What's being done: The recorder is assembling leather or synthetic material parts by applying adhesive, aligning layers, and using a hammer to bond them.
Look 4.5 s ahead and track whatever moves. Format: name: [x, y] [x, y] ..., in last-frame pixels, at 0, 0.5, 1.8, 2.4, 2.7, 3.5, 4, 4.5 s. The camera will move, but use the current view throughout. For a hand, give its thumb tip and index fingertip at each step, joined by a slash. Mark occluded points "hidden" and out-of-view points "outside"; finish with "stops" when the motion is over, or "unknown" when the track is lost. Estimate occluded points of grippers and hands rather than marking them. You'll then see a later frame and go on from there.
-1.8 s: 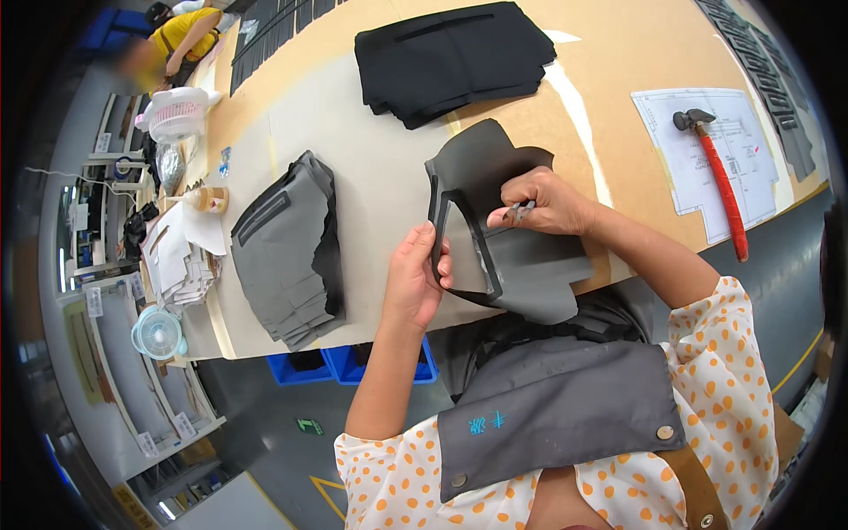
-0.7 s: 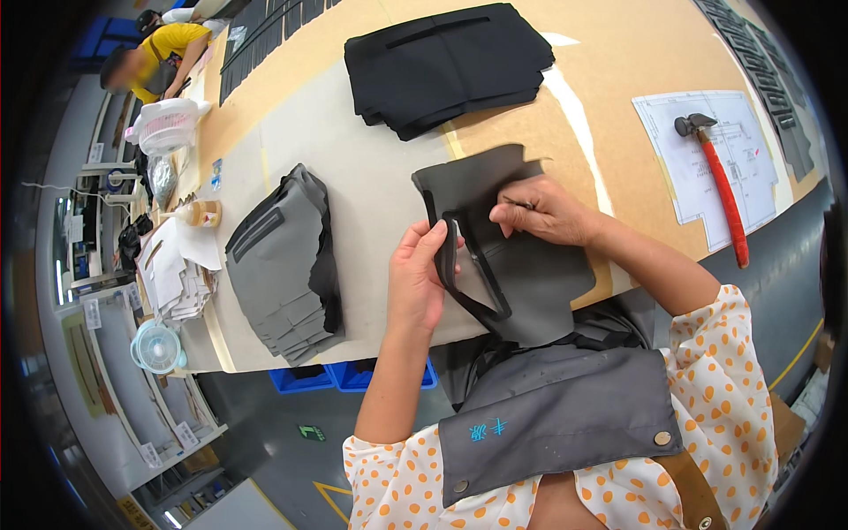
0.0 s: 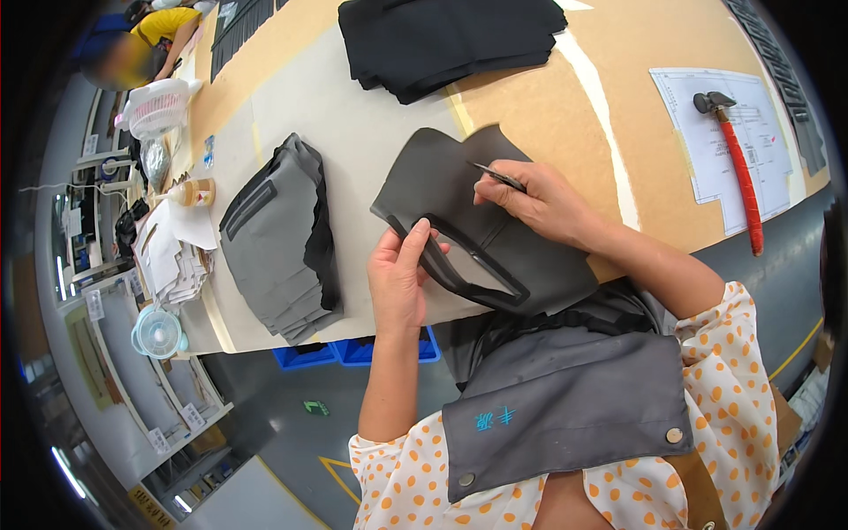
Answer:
gray leather panel with zipper slot: [488, 228] [489, 242] [500, 225] [493, 226] [498, 225] [498, 231] [488, 256] [495, 233]
metal thread snips: [501, 176] [462, 197] [501, 266] [504, 263] [494, 271] [484, 277] [496, 244] [501, 284]
left hand: [419, 220]/[425, 222] [431, 253]/[439, 261] [462, 276]/[464, 265] [455, 281]/[454, 267] [451, 284]/[447, 268] [448, 291]/[442, 268] [429, 291]/[438, 278] [446, 287]/[448, 272]
right hand: [479, 186]/[483, 198] [443, 208]/[462, 207] [510, 266]/[499, 263] [518, 274]/[504, 247] [510, 278]/[493, 252] [506, 288]/[492, 262] [498, 253]/[494, 239] [514, 282]/[516, 282]

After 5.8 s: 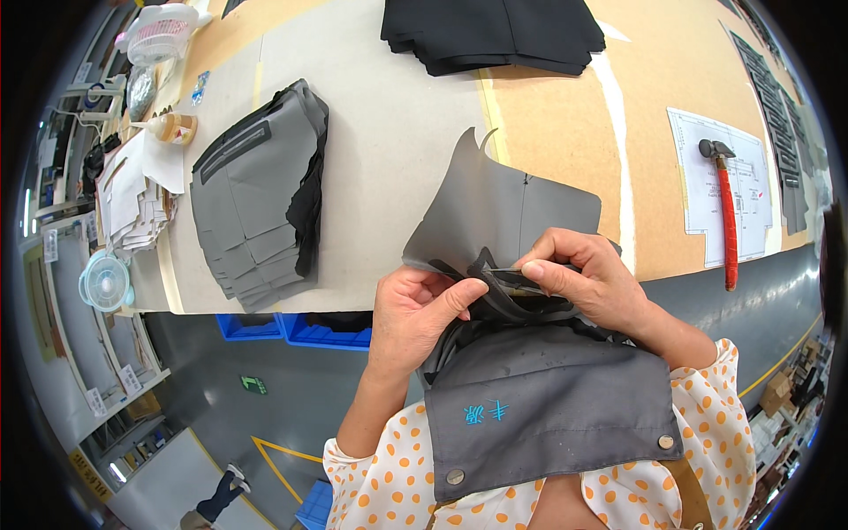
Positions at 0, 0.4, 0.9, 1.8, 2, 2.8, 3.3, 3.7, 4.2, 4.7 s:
gray leather panel with zipper slot: [504, 228] [503, 230] [504, 231] [476, 233] [472, 229] [509, 237] stops
metal thread snips: [514, 274] [513, 275] [512, 275] [483, 198] [494, 194] [497, 291] stops
left hand: [478, 283]/[475, 271] [479, 285]/[474, 271] [481, 289]/[477, 270] [422, 292]/[429, 283] [427, 293]/[436, 282] [458, 296]/[465, 275] stops
right hand: [526, 265]/[532, 282] [524, 268]/[532, 283] [525, 269]/[530, 280] [475, 206]/[486, 208] [481, 209]/[482, 206] [519, 292]/[516, 310] stops

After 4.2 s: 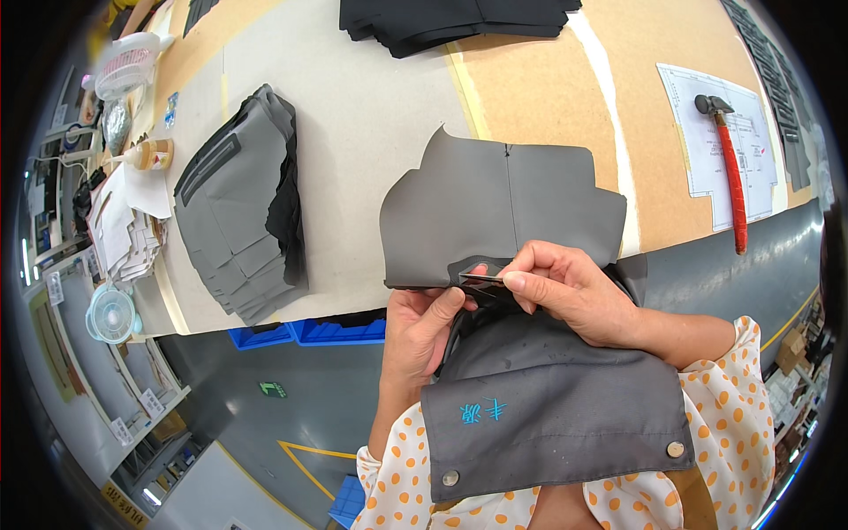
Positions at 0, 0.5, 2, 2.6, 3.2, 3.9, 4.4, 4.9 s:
gray leather panel with zipper slot: [501, 219] [503, 217] [504, 219] [453, 189] [542, 187] [545, 228] [539, 225] [538, 230]
metal thread snips: [489, 278] [486, 277] [492, 281] [638, 212] [493, 101] [498, 152] [544, 157] [518, 196]
left hand: [455, 292]/[455, 272] [455, 289]/[454, 270] [456, 291]/[457, 264] [418, 141]/[407, 137] [446, 168]/[392, 125] [482, 208]/[481, 198] [480, 204]/[479, 199] [485, 208]/[484, 201]
right hand: [511, 275]/[512, 296] [508, 274]/[510, 291] [513, 279]/[513, 300] [611, 226]/[603, 237] [498, 120]/[510, 103] [493, 165]/[495, 154] [541, 163]/[523, 156] [536, 196]/[537, 213]

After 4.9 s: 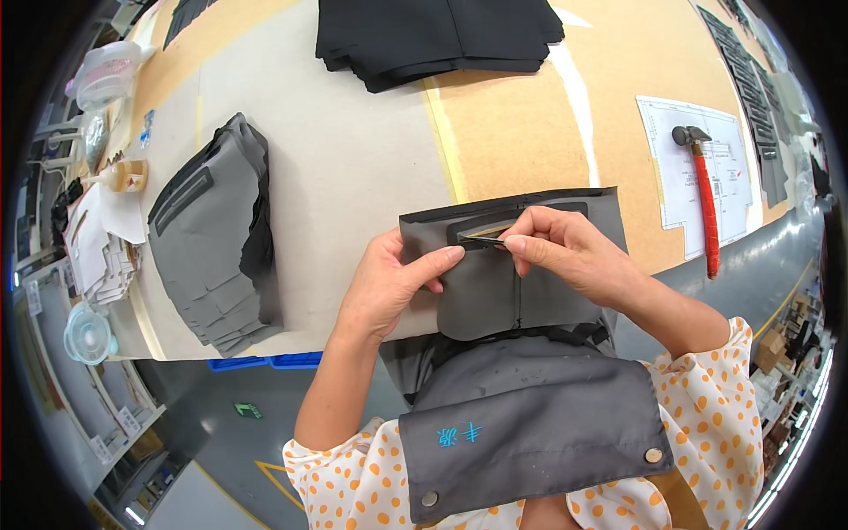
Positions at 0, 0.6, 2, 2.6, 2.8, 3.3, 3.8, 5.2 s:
gray leather panel with zipper slot: [510, 272] [510, 275] [514, 279] [513, 279] [513, 279] [495, 268] stops
metal thread snips: [490, 238] [490, 239] [494, 245] [495, 245] [496, 246] [490, 229] [493, 222] [525, 194]
right hand: [509, 240]/[509, 254] [508, 244]/[507, 254] [510, 247]/[508, 256] [510, 248]/[507, 255] [512, 250]/[509, 256] [511, 234]/[511, 223] [497, 227]/[501, 218] [490, 217]/[494, 215]

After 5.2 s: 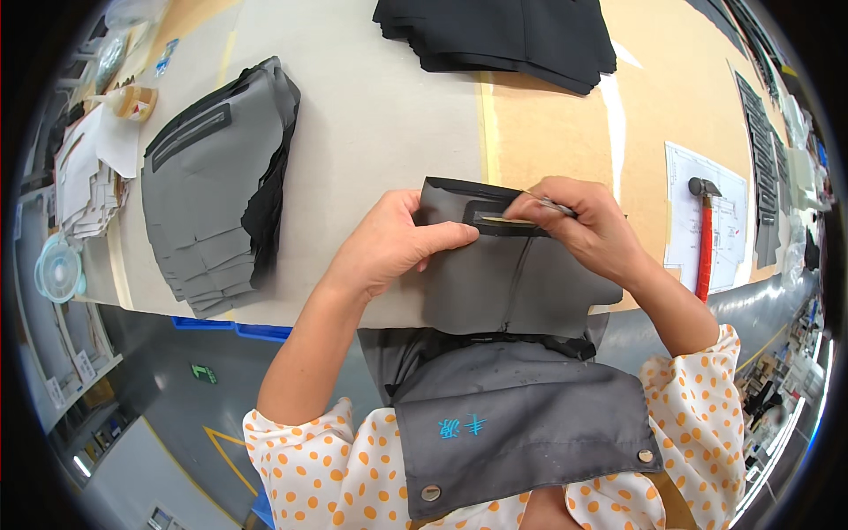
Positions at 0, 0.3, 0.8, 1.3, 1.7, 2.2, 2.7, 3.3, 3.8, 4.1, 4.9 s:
gray leather panel with zipper slot: [514, 265] [517, 267] [521, 274] [526, 268] [522, 275] [529, 268] stops
metal thread snips: [554, 207] [525, 200] [505, 214] [538, 203] [539, 219] [545, 224] [533, 225] stops
left hand: [479, 234]/[467, 228] [488, 236]/[479, 227] [476, 250]/[478, 240] [478, 227]/[474, 222] [475, 219]/[474, 220] [490, 219]/[479, 222] [493, 221]/[482, 224] [500, 224]/[494, 219] [501, 225]/[496, 222] [499, 227]/[495, 226] [494, 233]/[493, 228]
right hand: [517, 221]/[518, 220] [497, 219]/[496, 223] [494, 229]/[503, 232] [508, 224]/[509, 229] [510, 237]/[515, 243] [563, 228]/[550, 214] [550, 225]/[542, 221] [546, 229]/[537, 222] [545, 224]/[539, 223] stops

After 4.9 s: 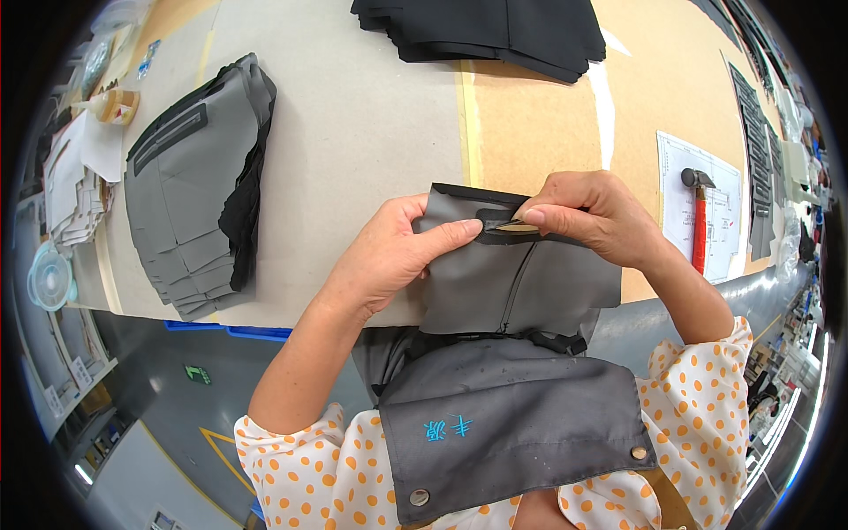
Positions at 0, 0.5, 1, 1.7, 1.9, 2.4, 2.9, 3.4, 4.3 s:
gray leather panel with zipper slot: [517, 266] [517, 266] [515, 267] [503, 258] [485, 257] [472, 268] [479, 269] [536, 382] [497, 312]
metal thread snips: [511, 221] [511, 221] [511, 222] [635, 145] stops
left hand: [476, 228]/[475, 223] [482, 228]/[481, 223] [484, 227]/[482, 225] [418, 236]/[421, 229] [391, 241]/[392, 234] [376, 252]/[377, 240] [371, 261]/[372, 251] [374, 402]/[364, 392] [338, 266]/[371, 257]
right hand: [528, 216]/[524, 221] [527, 218]/[525, 220] [527, 218]/[525, 220] [591, 196]/[598, 151] [563, 213]/[562, 172] [548, 247]/[546, 221] [556, 244]/[551, 227] [636, 339]/[613, 312] [592, 231]/[546, 211]

